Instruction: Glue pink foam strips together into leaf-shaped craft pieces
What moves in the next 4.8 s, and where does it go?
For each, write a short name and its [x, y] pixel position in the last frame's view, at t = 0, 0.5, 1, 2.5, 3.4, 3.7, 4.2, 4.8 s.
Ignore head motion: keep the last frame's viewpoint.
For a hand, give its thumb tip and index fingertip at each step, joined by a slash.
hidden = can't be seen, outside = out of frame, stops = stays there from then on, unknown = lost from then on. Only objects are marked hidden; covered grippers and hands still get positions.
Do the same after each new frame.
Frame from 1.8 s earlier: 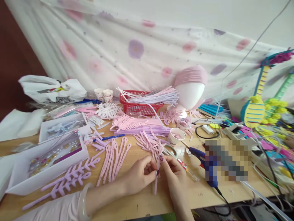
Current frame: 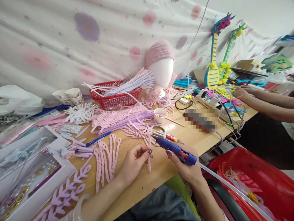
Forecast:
blue hot glue gun: [178, 151] [176, 152] [177, 152] [188, 127] stops
pink foam leaf stem: [149, 151] [149, 152] [149, 152] [140, 146] [134, 140] [134, 137] [135, 138] [137, 140]
left hand: [152, 150]/[150, 154] [153, 150]/[151, 154] [153, 150]/[151, 154] [142, 142]/[143, 147] [140, 141]/[136, 150] [141, 140]/[137, 149] [143, 141]/[137, 149] [144, 141]/[139, 148]
right hand: [166, 150]/[170, 159] [164, 151]/[166, 153] [165, 151]/[169, 159] [175, 131]/[178, 136] [162, 114]/[162, 117] [166, 109]/[165, 114] [162, 116]/[162, 117] [161, 116]/[156, 115]

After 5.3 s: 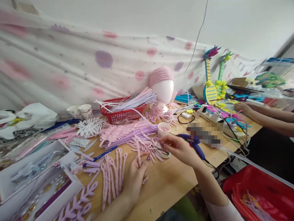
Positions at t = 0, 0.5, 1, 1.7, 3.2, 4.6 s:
pink foam leaf stem: [139, 157] [141, 158] [136, 155] [137, 155] [146, 155] [147, 155]
short pink foam strip: [157, 141] [152, 166] [151, 163] [153, 164] [152, 146] [151, 146]
left hand: [148, 157]/[147, 155] [153, 160]/[151, 164] [148, 158]/[144, 161] [148, 158]/[145, 163] [148, 155]/[149, 164] [148, 155]/[151, 159]
right hand: [161, 145]/[157, 144] [155, 166]/[156, 166] [158, 164]/[157, 166] [158, 165]/[159, 167] [158, 143]/[157, 145] [155, 145]/[154, 147]

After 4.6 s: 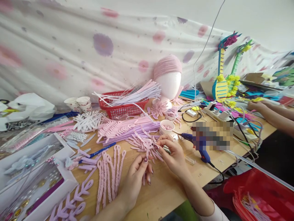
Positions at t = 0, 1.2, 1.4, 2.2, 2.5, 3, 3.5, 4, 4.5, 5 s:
blue hot glue gun: [198, 142] [198, 142] [198, 142] [198, 142] [198, 142] [203, 144] [185, 175] [182, 175] stops
right hand: [157, 145]/[156, 148] [158, 145]/[157, 147] [158, 144]/[157, 149] [166, 143]/[165, 148] [207, 158]/[210, 168] [195, 145]/[197, 149] [171, 169]/[172, 179] [168, 169]/[176, 182] [167, 169]/[176, 183] [167, 171]/[164, 171]

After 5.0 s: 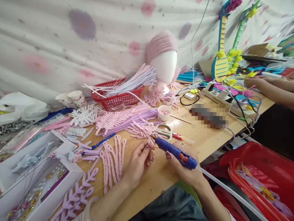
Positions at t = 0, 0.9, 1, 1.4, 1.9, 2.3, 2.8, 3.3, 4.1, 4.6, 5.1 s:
blue hot glue gun: [177, 153] [190, 124] [190, 126] stops
pink foam leaf stem: [149, 141] [147, 140] [147, 141] [144, 140] [143, 139] [140, 140] [142, 143] [140, 141] [145, 140] [148, 141] [149, 142]
short pink foam strip: hidden hidden hidden hidden hidden [156, 138] [152, 145] [151, 148] [157, 134] [154, 134] [154, 133]
left hand: [150, 143]/[153, 149] [149, 144]/[149, 147] [150, 144]/[150, 147] [146, 143]/[148, 145] [147, 142]/[147, 146] [147, 142]/[144, 149] [156, 149]/[151, 147] [148, 147]/[144, 148] [147, 142]/[149, 149] [149, 143]/[152, 150] [149, 144]/[152, 151]
right hand: [166, 152]/[163, 153] [186, 125]/[190, 131] [192, 132]/[200, 138] [177, 127]/[178, 132] [164, 108]/[162, 110] [159, 139]/[159, 140] [155, 143]/[155, 146] [157, 144]/[158, 150] [162, 135]/[160, 137] [156, 133]/[155, 135] [158, 131]/[157, 133]

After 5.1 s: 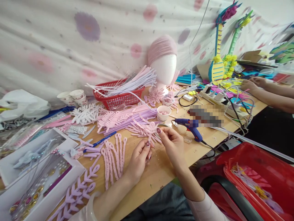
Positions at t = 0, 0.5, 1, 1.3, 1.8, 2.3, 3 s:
right hand: [158, 130]/[157, 132] [158, 129]/[158, 132] [159, 129]/[158, 132] [160, 129]/[159, 132] [158, 129]/[158, 132] [160, 129]/[158, 131] [186, 129]/[189, 127]

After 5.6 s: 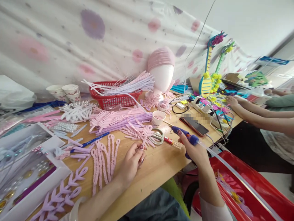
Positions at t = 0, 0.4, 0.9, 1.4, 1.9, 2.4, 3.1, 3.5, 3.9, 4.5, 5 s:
blue hot glue gun: [186, 136] [183, 129] stops
pink foam leaf stem: [143, 143] [143, 143] [142, 142] [142, 142] [142, 142] [138, 141] [136, 141] stops
short pink foam strip: hidden hidden hidden hidden hidden [156, 126] [146, 150] [146, 149] [145, 149] [146, 151] [147, 148]
right hand: [179, 132]/[179, 143] [178, 130]/[180, 138] [169, 125]/[168, 128] [162, 117]/[163, 118] [165, 116]/[164, 115] [160, 126]/[159, 130] [152, 148]/[152, 152] [152, 150]/[150, 151] [150, 151]/[149, 152] [150, 150]/[148, 152] [152, 148]/[150, 147]

